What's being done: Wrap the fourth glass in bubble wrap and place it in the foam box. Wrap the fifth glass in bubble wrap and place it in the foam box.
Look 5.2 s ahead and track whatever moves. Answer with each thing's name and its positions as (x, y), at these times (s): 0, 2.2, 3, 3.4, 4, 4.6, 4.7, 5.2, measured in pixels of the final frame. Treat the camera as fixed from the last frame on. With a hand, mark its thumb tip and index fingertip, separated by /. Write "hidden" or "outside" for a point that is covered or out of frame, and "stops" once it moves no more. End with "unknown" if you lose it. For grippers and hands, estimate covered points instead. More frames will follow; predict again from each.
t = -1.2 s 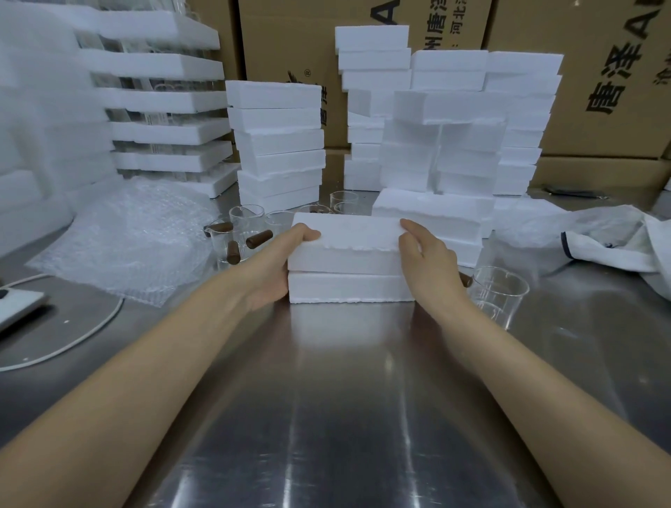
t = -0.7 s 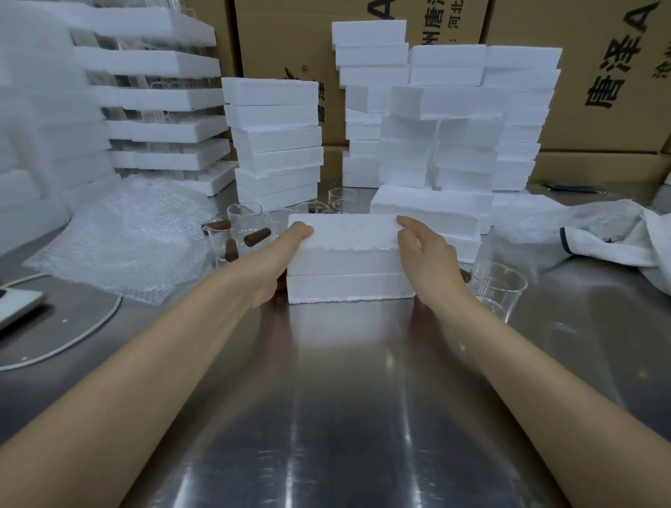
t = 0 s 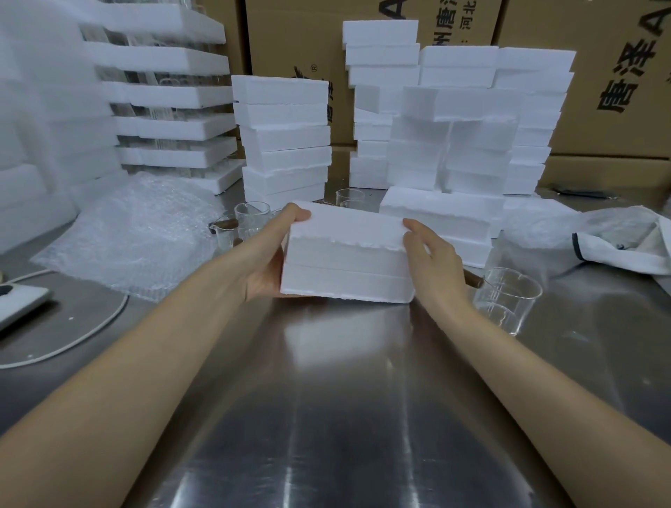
closed white foam box: (347, 255) hidden hidden (341, 186) stops
white foam box half: (460, 104) (460, 104) (460, 104) (460, 104) (460, 104) (455, 91) (448, 76) (338, 300)
right hand: (413, 231)/(402, 214) (329, 259)/(318, 231) (332, 265)/(313, 235) (359, 253)/(361, 220) (407, 190)/(410, 136) (447, 104)/(437, 57) (435, 99)/(423, 47) (357, 347)/(328, 316)

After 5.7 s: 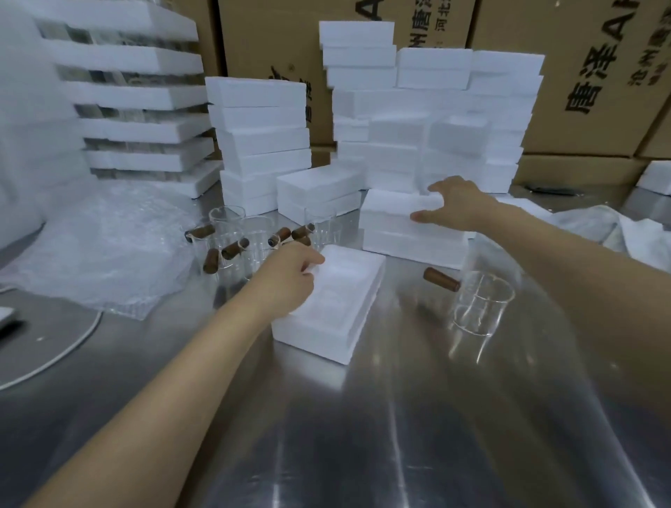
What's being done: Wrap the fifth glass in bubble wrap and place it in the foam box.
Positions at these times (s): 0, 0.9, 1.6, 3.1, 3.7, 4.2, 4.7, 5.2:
white foam box half: (330, 301) (324, 302) (312, 314) (336, 308) stops
white foam box half: (414, 215) (411, 215) (395, 283) (414, 302) stops
glass cup with wooden handle: (482, 302) (482, 302) hidden (404, 218) (374, 219) (385, 219) (383, 220) (367, 213)
left hand: (305, 267)/(325, 254) (301, 269)/(311, 257) (287, 281)/(280, 273) (375, 258)/(373, 261) (365, 243)/(357, 223) (367, 248)/(357, 215) (365, 248)/(353, 216) (360, 240)/(360, 227)
right hand: (412, 218)/(429, 188) (405, 244)/(420, 195) (398, 256)/(402, 238) (460, 197)/(448, 197) (379, 263)/(366, 251) (380, 264)/(367, 250) (380, 267)/(366, 252) (382, 258)/(361, 245)

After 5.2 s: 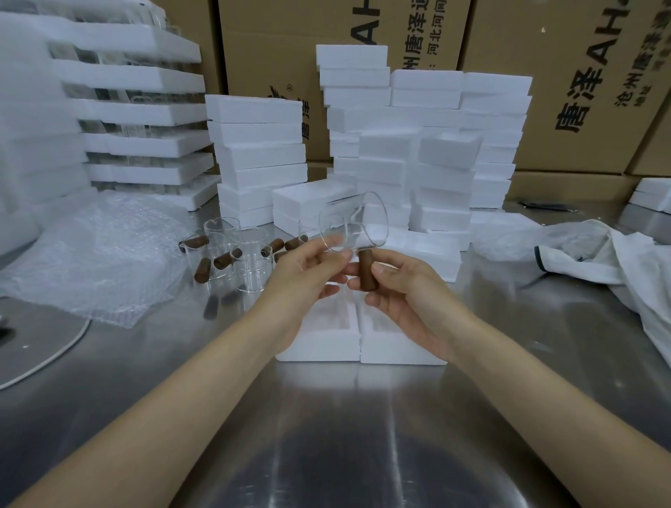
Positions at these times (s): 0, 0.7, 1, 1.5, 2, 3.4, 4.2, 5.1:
glass cup with wooden handle: (354, 222) (360, 223) (361, 222) (369, 221) (369, 230) (367, 225) (370, 232) (361, 238)
left hand: (349, 249)/(349, 236) (354, 244)/(339, 226) (354, 250)/(343, 226) (357, 260)/(352, 238) (356, 262)/(353, 250) (344, 241)/(346, 243) (367, 265)/(347, 223) (365, 272)/(338, 206)
right hand: (371, 267)/(350, 254) (366, 266)/(350, 256) (369, 266)/(352, 257) (367, 269)/(348, 274) (360, 276)/(340, 271) (384, 236)/(368, 231) (385, 243)/(389, 251) (388, 235)/(377, 223)

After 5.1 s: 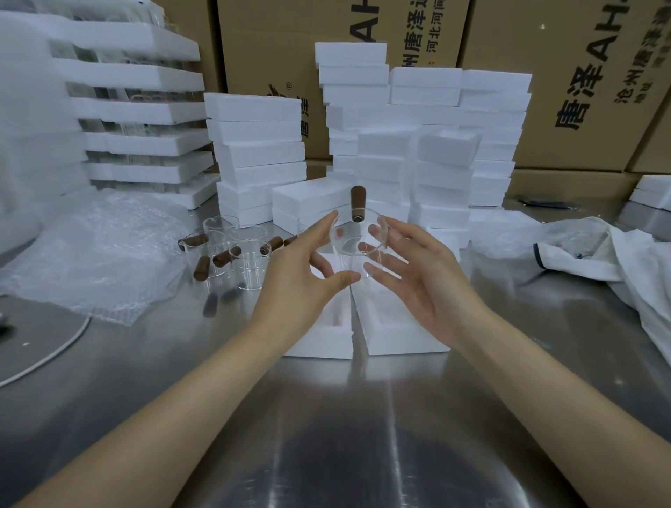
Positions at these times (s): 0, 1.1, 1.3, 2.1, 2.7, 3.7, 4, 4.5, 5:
glass cup with wooden handle: (359, 235) (365, 249) (361, 250) (407, 245) (406, 253) (408, 239) (422, 229) (419, 253) (387, 245)
clear bubble wrap bag: (96, 257) (90, 262) (96, 267) (277, 265) (320, 220) (289, 254) (297, 261) (304, 262) (319, 275)
left hand: (363, 269)/(336, 203) (165, 278)/(145, 276) (158, 289)/(157, 289) (297, 235)/(299, 226) (266, 264)/(304, 271) (358, 303)/(348, 290) (332, 264)/(318, 282) (337, 270)/(314, 278) (341, 259)/(355, 243)
right hand: (385, 231)/(375, 220) (377, 276)/(374, 215) (373, 280)/(369, 220) (396, 234)/(388, 234) (389, 232)/(375, 229) (395, 230)/(392, 235) (399, 224)/(393, 249) (390, 258)/(402, 287) (380, 255)/(383, 284)

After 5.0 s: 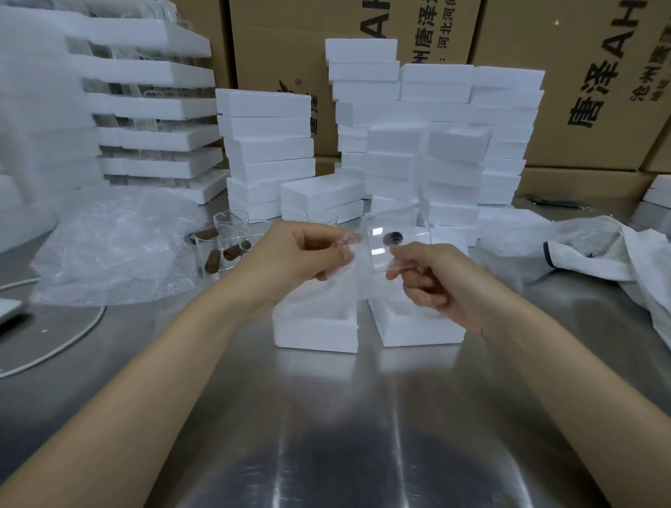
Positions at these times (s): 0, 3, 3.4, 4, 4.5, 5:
glass cup with wooden handle: (396, 240) (406, 251) (345, 225) (352, 229) (373, 240) (376, 249)
clear bubble wrap bag: (330, 267) (452, 276) (395, 224) (388, 224) (395, 230) (378, 244)
left hand: (351, 253)/(365, 238) (410, 272)/(352, 268) (373, 231)/(339, 210) (394, 261)/(358, 232) (396, 265)/(367, 223) (401, 275)/(358, 203)

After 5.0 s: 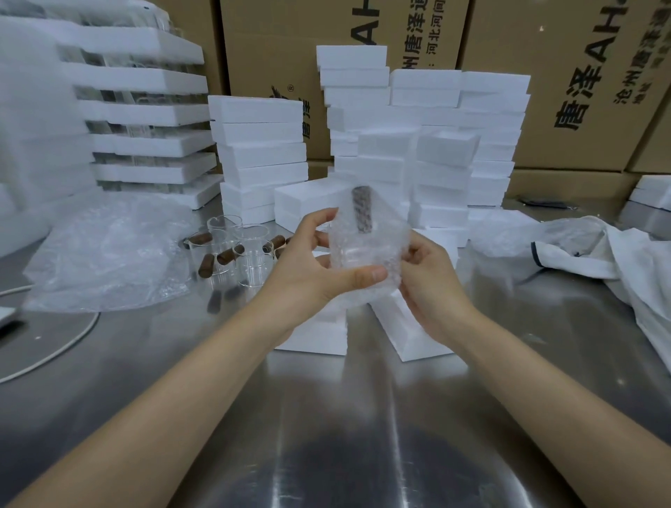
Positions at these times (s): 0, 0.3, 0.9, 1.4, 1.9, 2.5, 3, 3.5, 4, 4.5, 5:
glass cup with wooden handle: (366, 251) (383, 264) (362, 273) (336, 296) (343, 256) (344, 255) (346, 254) (361, 271) (361, 274) (359, 276) (360, 265)
clear bubble wrap bag: (367, 246) (383, 254) (361, 266) (336, 293) (340, 245) (342, 247) (344, 243) (362, 256) (361, 259) (359, 265) (360, 255)
left hand: (389, 276)/(347, 207) (401, 305)/(372, 209) (383, 240)/(357, 208) (350, 220)/(340, 259) (311, 187)/(357, 211) (348, 240)/(344, 263) (334, 229)/(361, 233) (344, 258)/(355, 234) (359, 250)/(347, 257) (353, 269)/(363, 255) (342, 246)/(346, 257)
right hand: (372, 264)/(364, 244) (369, 251)/(374, 244) (374, 273)/(349, 274) (352, 289)/(340, 267) (354, 259)/(334, 237) (357, 252)/(345, 225) (356, 238)/(340, 228) (372, 253)/(351, 255) (364, 260)/(359, 265) (357, 270)/(353, 254) (356, 260)/(370, 235)

